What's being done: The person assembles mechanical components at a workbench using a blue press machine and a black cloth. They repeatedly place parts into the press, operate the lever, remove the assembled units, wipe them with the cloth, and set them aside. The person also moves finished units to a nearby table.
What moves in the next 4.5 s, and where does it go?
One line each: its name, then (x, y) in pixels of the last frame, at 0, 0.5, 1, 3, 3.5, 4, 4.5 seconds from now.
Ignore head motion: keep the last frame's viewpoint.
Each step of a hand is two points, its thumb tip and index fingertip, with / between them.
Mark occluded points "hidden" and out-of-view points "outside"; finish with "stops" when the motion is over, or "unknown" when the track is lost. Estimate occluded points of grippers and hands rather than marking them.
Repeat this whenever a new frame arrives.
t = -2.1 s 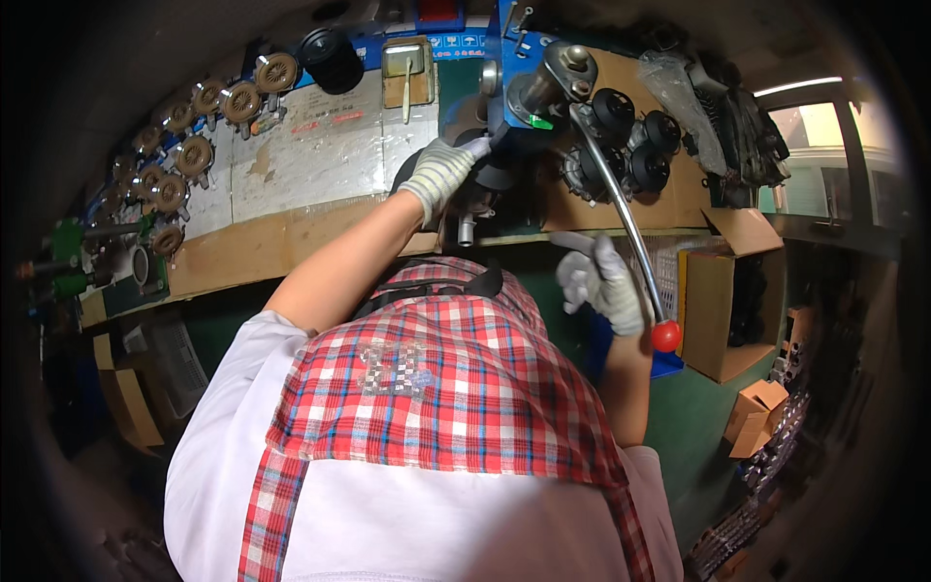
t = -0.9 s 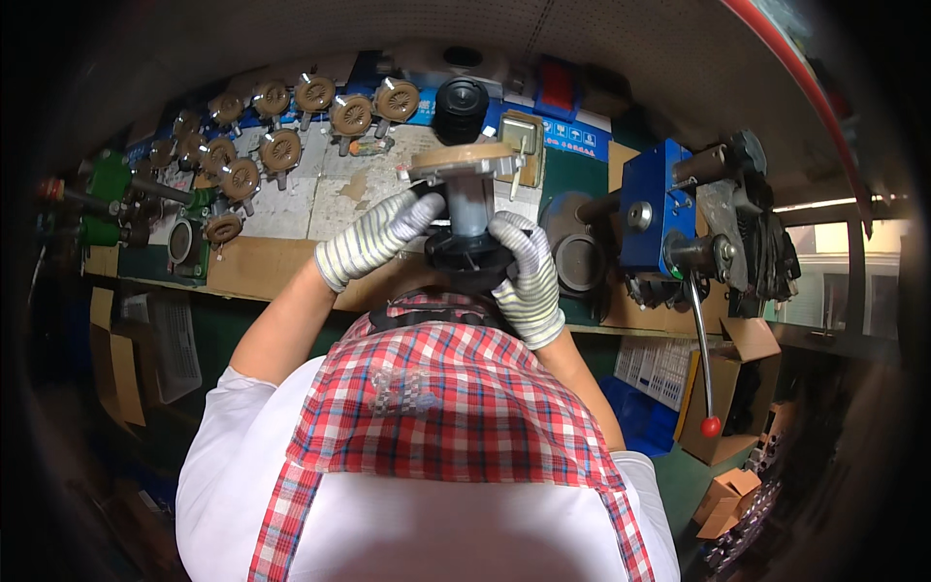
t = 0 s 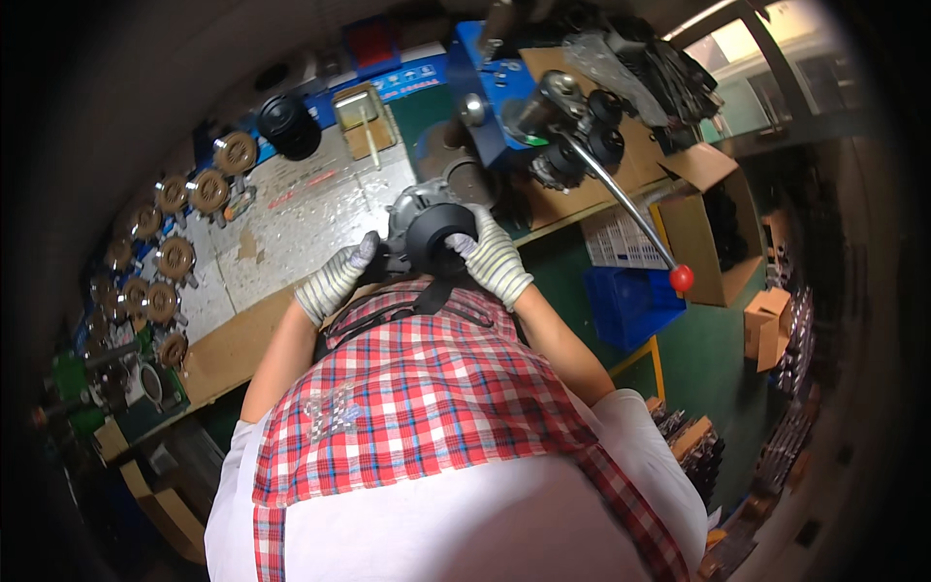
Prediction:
metal pump assembly with black cap: (431, 230) (650, 183) (642, 149) stops
metal pump housing with brown disc: (172, 349) (172, 349) (172, 349) (248, 268) (253, 263) (269, 250) (223, 253)
small white-handled brush: (370, 137) (370, 137) (370, 137) (315, 174) (250, 212) (283, 207) (361, 130)
left hand: (371, 234)/(400, 250) (342, 268)/(346, 267) (326, 286)/(325, 287) (267, 259)/(262, 257) (286, 253)/(293, 260) (298, 248)/(304, 256) (238, 261)/(260, 255)
right hand: (445, 239)/(465, 207) (645, 174)/(658, 187) (646, 165)/(643, 167) (345, 188)/(349, 192) (302, 202)/(282, 192) (312, 199)/(314, 206) (374, 140)/(390, 139)

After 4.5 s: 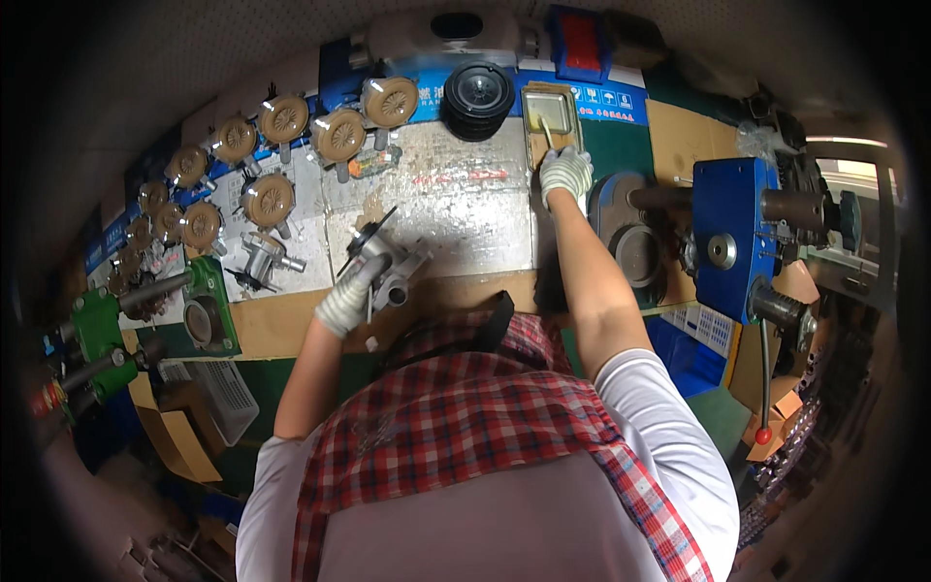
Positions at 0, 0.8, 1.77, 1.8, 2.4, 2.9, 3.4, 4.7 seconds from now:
metal pump housing with brown disc: (386, 262) (433, 268) (684, 365) (679, 357) (694, 315) (702, 322) (699, 347) (712, 334)
round black cap: (477, 90) (520, 170) (630, 275) (628, 271) (631, 237) (646, 232) (658, 242) (650, 247)
steel press lever with red knob: (765, 375) (765, 375) (765, 375) (765, 375) (765, 375) (765, 375) (752, 360) (689, 283)
left hand: (384, 257)/(401, 245) (437, 248)/(402, 195) (616, 309)/(615, 298) (611, 318)/(607, 301) (642, 250)/(640, 228) (655, 274)/(648, 206) (656, 265)/(648, 204) (645, 270)/(643, 218)
right hand: (552, 150)/(566, 155) (585, 137)/(545, 118) (629, 272)/(635, 244) (628, 273)/(636, 240) (647, 234)/(660, 210) (650, 223)/(659, 199) (736, 378)/(746, 348) (672, 291)/(677, 284)

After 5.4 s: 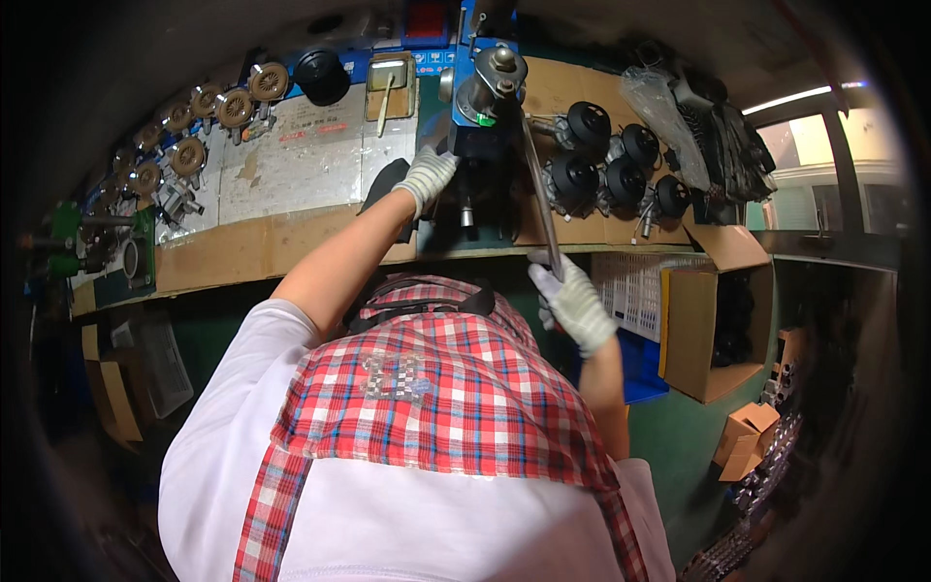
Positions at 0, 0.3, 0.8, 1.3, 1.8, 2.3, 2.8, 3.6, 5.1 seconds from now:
metal pump housing with brown disc: (468, 182) (444, 194) (337, 127) (293, 132) (283, 150) (279, 147) (287, 148) (313, 207) (285, 175)
round black cap: (474, 163) (450, 174) (334, 163) (279, 194) (285, 190) (284, 195) (292, 200) hidden hidden
black cloth: (386, 189) (386, 189) (386, 189) (386, 189) (386, 189) (386, 189) (386, 189) (381, 206) (260, 213)
steel press lever with red knob: (541, 204) (584, 219) stops
left hand: (457, 152)/(441, 145) (433, 150)/(430, 162) (316, 174)/(311, 143) (258, 170)/(275, 153) (267, 165)/(292, 142) (262, 167)/(276, 142) (270, 177)/(281, 145) (310, 230)/(297, 203) (247, 173)/(245, 153)
right hand: (532, 266)/(533, 264) (605, 252)/(559, 246) (327, 175)/(361, 136) (298, 196)/(275, 165) (294, 219)/(261, 208) (386, 144)/(415, 124) (395, 155)/(408, 142) (396, 177)/(412, 155) (293, 176)/(332, 156)

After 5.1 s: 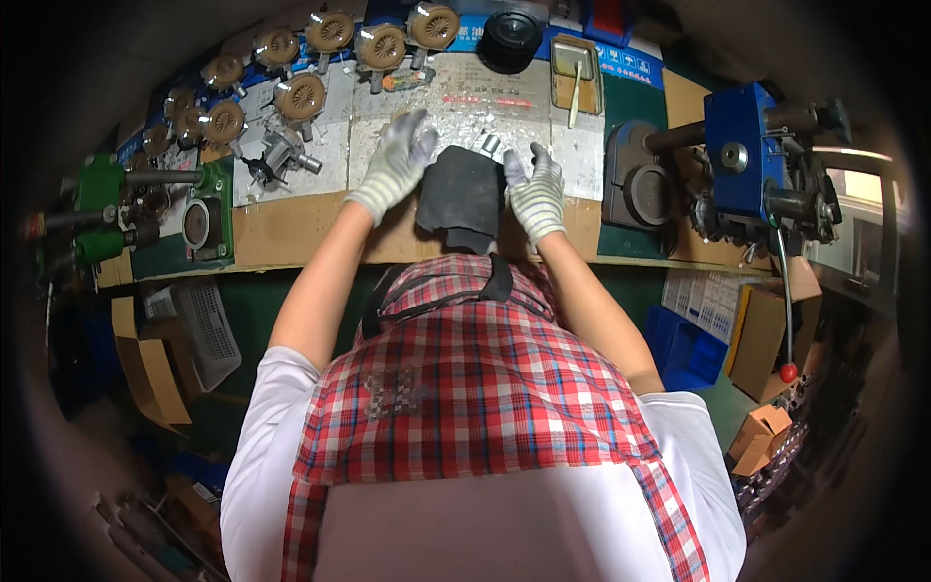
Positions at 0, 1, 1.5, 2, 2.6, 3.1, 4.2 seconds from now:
metal pump housing with brown disc: (480, 151) (459, 164) (476, 155) (459, 192) (487, 125) (487, 129) (489, 107)
round black cap: hidden hidden hidden hidden (505, 189) (511, 188) (490, 168)
black cloth: (461, 195) (455, 204) (461, 202) (573, 161) (577, 173) stops
left hand: (441, 140)/(420, 110) (431, 151)/(431, 171) (448, 159)/(438, 155) (465, 219)/(444, 180) (523, 155)/(505, 119) (522, 143)/(513, 133) (498, 150)/(494, 123)
right hand: (503, 157)/(538, 143) (486, 156)/(480, 177) (476, 178)/(489, 171) (624, 160)/(621, 149) (600, 175)/(608, 153) (524, 207)/(552, 151) (484, 141)/(489, 104)

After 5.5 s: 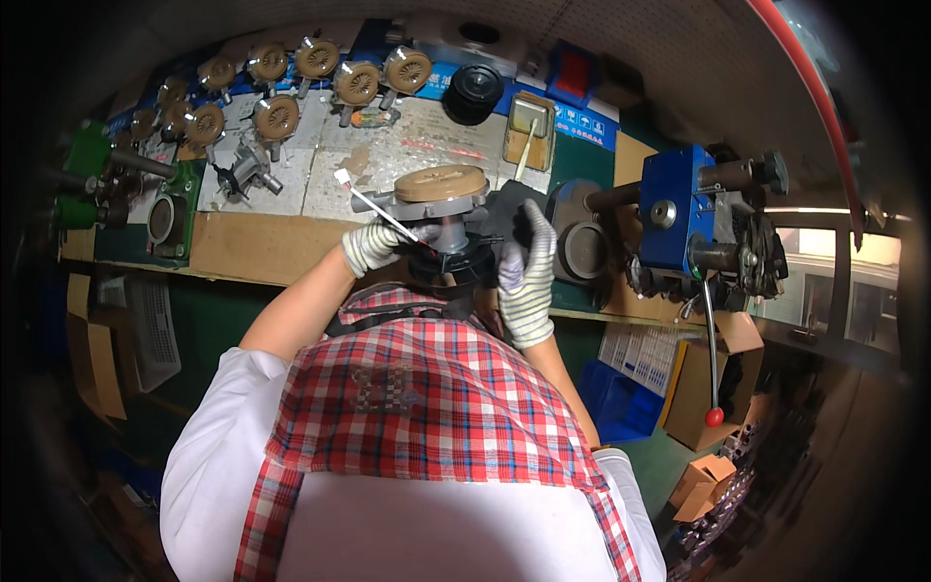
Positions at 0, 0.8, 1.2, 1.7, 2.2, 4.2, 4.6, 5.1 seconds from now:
metal pump housing with brown disc: (441, 201) (430, 204) (438, 209) (409, 236) (401, 234) (405, 252) (417, 250) (410, 261)
round black cap: (449, 265) (432, 264) (444, 264) (420, 276) (411, 273) (410, 290) (404, 287) (397, 288)
small flat metal tool: hidden hidden hidden hidden hidden (512, 292) (449, 242) hidden
left hand: (438, 234)/(456, 198) (424, 234)/(446, 198) (435, 234)/(456, 208) (416, 248)/(423, 245) (396, 241)/(397, 244) (401, 262)/(384, 262) (399, 210)/(395, 203) (417, 242)/(416, 239)
right hand: (494, 249)/(525, 204) (513, 229)/(509, 206) (499, 250)/(510, 229) (512, 268)/(536, 266) (547, 261)/(557, 254) (514, 305)/(513, 299) (462, 255)/(461, 247) (452, 259)/(450, 260)

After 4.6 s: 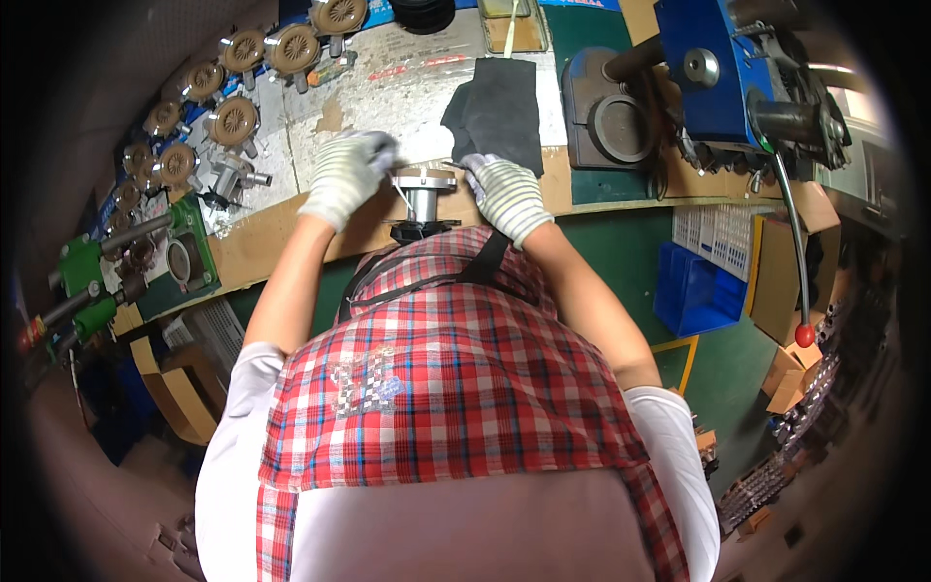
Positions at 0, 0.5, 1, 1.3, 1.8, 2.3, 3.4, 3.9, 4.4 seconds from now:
small flat metal tool: (455, 164) hidden hidden hidden hidden hidden hidden (561, 163) (553, 167)
left hand: (387, 151)/(383, 145) (425, 175)/(425, 172) (432, 176)/(427, 170) (427, 175)/(426, 168) (416, 176)/(424, 168) (400, 170)/(403, 166) (408, 173)/(410, 166) (354, 167)/(352, 171) (436, 204)/(427, 187)
right hand: (474, 174)/(472, 166) (466, 181)/(466, 182) (463, 185)/(464, 187) (463, 187)/(465, 186) (462, 186)/(464, 183) (461, 189)/(462, 188) (459, 190)/(460, 188) (567, 167)/(571, 167) (558, 179)/(576, 164)

